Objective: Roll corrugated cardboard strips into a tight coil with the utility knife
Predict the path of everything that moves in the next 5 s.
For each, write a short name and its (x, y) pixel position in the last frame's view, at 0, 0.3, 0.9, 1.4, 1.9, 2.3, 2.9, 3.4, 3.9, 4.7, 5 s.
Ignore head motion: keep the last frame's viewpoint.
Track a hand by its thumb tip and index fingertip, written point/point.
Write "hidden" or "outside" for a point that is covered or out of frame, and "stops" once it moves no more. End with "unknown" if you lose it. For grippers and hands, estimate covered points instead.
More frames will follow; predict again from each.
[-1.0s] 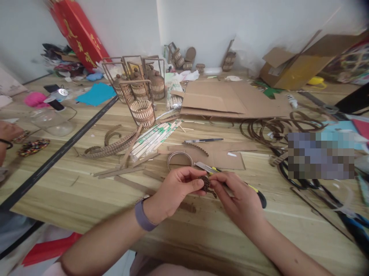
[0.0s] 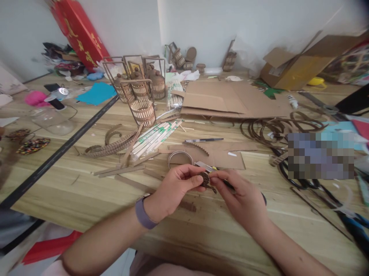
rolled cardboard coil: (205, 179) (204, 178) (206, 181) (205, 183) (201, 176) (198, 172) (201, 177) (205, 183) (204, 183) (195, 173) (199, 174)
short corrugated cardboard strip: (198, 146) (198, 146) (198, 146) (198, 146) (198, 146) (198, 146) (198, 146) (198, 146) (198, 146) (230, 152) (238, 165)
white tape backing scrap: hidden hidden hidden (235, 157) (250, 165) stops
left hand: (209, 178)/(206, 171) (208, 176)/(205, 170) (210, 180)/(208, 172) (210, 182)/(207, 166) (205, 176)/(204, 168) (202, 171)/(199, 168) (208, 177)/(207, 171) (207, 185)/(211, 181) (203, 181)/(210, 176) (206, 179)/(200, 166) (205, 179)/(204, 167)
right hand: (214, 178)/(208, 179) (214, 179)/(208, 179) (216, 180)/(213, 187) (245, 158)/(246, 159) (254, 153)/(251, 154) (219, 179)/(219, 175) (216, 181)/(214, 184) (215, 182)/(215, 186) (215, 175)/(221, 180) (212, 160)/(216, 164) (208, 171)/(209, 169)

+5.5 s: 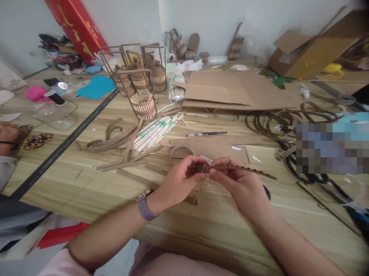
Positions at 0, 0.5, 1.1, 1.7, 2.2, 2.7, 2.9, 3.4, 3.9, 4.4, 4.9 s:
rolled cardboard coil: (201, 169) (201, 170) (201, 172) (202, 174) (203, 172) (205, 172) (204, 173) (207, 175) (204, 178) (203, 169) (200, 174)
short corrugated cardboard strip: (242, 169) (239, 168) (239, 169) (242, 184) (221, 154) (225, 156) (223, 157) (222, 158) (221, 164) (224, 167) (214, 172)
left hand: (207, 174)/(207, 163) (210, 176)/(211, 164) (209, 176)/(209, 166) (209, 180)/(208, 167) (201, 176)/(210, 161) (207, 178)/(214, 162) (205, 177)/(212, 166) (208, 183)/(216, 166) (209, 186)/(215, 174) (205, 171)/(206, 170) (195, 176)/(198, 179)
right hand: (209, 169)/(211, 169) (207, 170)/(210, 171) (207, 173)/(209, 172) (208, 174)/(212, 176) (204, 171)/(208, 186) (207, 170)/(212, 184) (207, 172)/(211, 183) (210, 175)/(213, 183) (209, 175)/(212, 183) (203, 173)/(204, 181) (204, 177)/(203, 177)

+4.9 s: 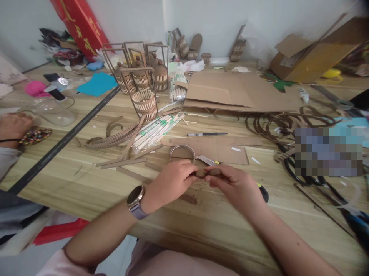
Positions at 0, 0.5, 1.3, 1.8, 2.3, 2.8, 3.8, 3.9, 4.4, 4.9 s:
rolled cardboard coil: (200, 174) (202, 181) (206, 176) (205, 180) (185, 152) (192, 168) (196, 175) (197, 176) (203, 189) (201, 181)
thin tape roll: (182, 154) (182, 154) (182, 154) (182, 154) (183, 157) (196, 150) (193, 152) (194, 151) (204, 161) (196, 156)
left hand: (195, 176)/(198, 179) (187, 181)/(193, 185) (201, 174)/(206, 174) (205, 181)/(213, 176) (190, 158)/(191, 147) (193, 177)/(201, 165) (195, 181)/(203, 170) (195, 180)/(205, 170) (201, 195)/(208, 187) (199, 185)/(208, 175)
right hand: (204, 177)/(203, 176) (203, 179)/(199, 183) (205, 179)/(203, 180) (197, 184)/(213, 185) (204, 169)/(199, 170) (208, 161)/(202, 162) (230, 161)/(225, 158) (232, 160)/(228, 155) (223, 163)/(219, 155) (236, 155)/(232, 151)

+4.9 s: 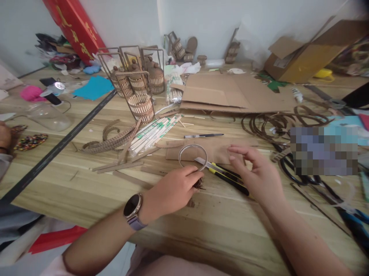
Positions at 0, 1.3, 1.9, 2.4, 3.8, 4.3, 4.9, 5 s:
left hand: (196, 187)/(204, 177) (195, 183)/(205, 172) (205, 186)/(208, 174) (207, 191)/(205, 182) (199, 187)/(196, 190) (197, 185)/(194, 187) (200, 185)/(208, 176) (199, 185)/(207, 174)
right hand: (231, 156)/(228, 152) (242, 151)/(243, 153) (211, 173)/(210, 173) (209, 176)/(209, 176) (206, 180)/(202, 169) (206, 180)/(202, 177) (213, 174)/(208, 170) (214, 173)/(210, 172)

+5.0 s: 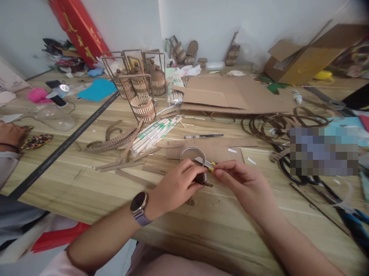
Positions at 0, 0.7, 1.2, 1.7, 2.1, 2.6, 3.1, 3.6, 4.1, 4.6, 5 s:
left hand: (199, 183)/(207, 173) (197, 183)/(204, 172) (198, 182)/(204, 171) (199, 182)/(204, 171) (199, 183)/(204, 173) (199, 182)/(203, 172) (199, 185)/(204, 175) (198, 182)/(201, 174) (196, 180)/(199, 177) (192, 182)/(198, 179) (199, 182)/(208, 174)
right hand: (212, 172)/(210, 170) (207, 179)/(204, 183) (208, 178)/(203, 181) (210, 177)/(204, 181) (210, 176)/(205, 182) (210, 174)/(205, 182) (211, 176)/(206, 183) (208, 177)/(204, 183) (211, 178)/(204, 182) (210, 182)/(209, 188) (217, 178)/(217, 187)

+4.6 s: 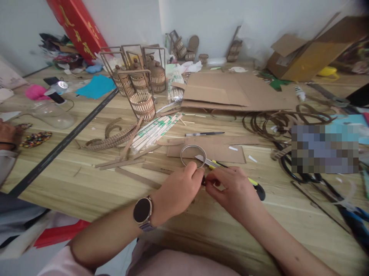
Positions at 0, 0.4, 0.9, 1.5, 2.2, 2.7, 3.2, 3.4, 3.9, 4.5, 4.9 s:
rolled cardboard coil: (204, 181) (206, 182) (204, 183) (200, 175) (205, 179) (207, 185) (208, 182) (213, 189) (176, 152) (139, 150) (123, 142)
long corrugated cardboard strip: (115, 140) (115, 140) (115, 140) (115, 140) (115, 140) (115, 140) (115, 140) (115, 140) (115, 140) (115, 140) (122, 133)
left hand: (193, 180)/(199, 177) (200, 180)/(209, 172) (205, 187)/(213, 169) (206, 186)/(203, 160) (213, 180)/(210, 167) (215, 191)/(206, 181) (213, 179)/(218, 185) (215, 192)/(219, 199) (185, 158)/(181, 153) (147, 150)/(140, 152) (133, 139)/(125, 151)
right hand: (211, 180)/(210, 186) (218, 176)/(218, 185) (257, 158)/(261, 158) (223, 177)/(223, 173) (221, 184)/(220, 187) (217, 184)/(223, 192) (211, 187)/(204, 166) (210, 195)/(206, 177) (215, 185)/(207, 167) (214, 180)/(207, 172) (213, 180)/(207, 178)

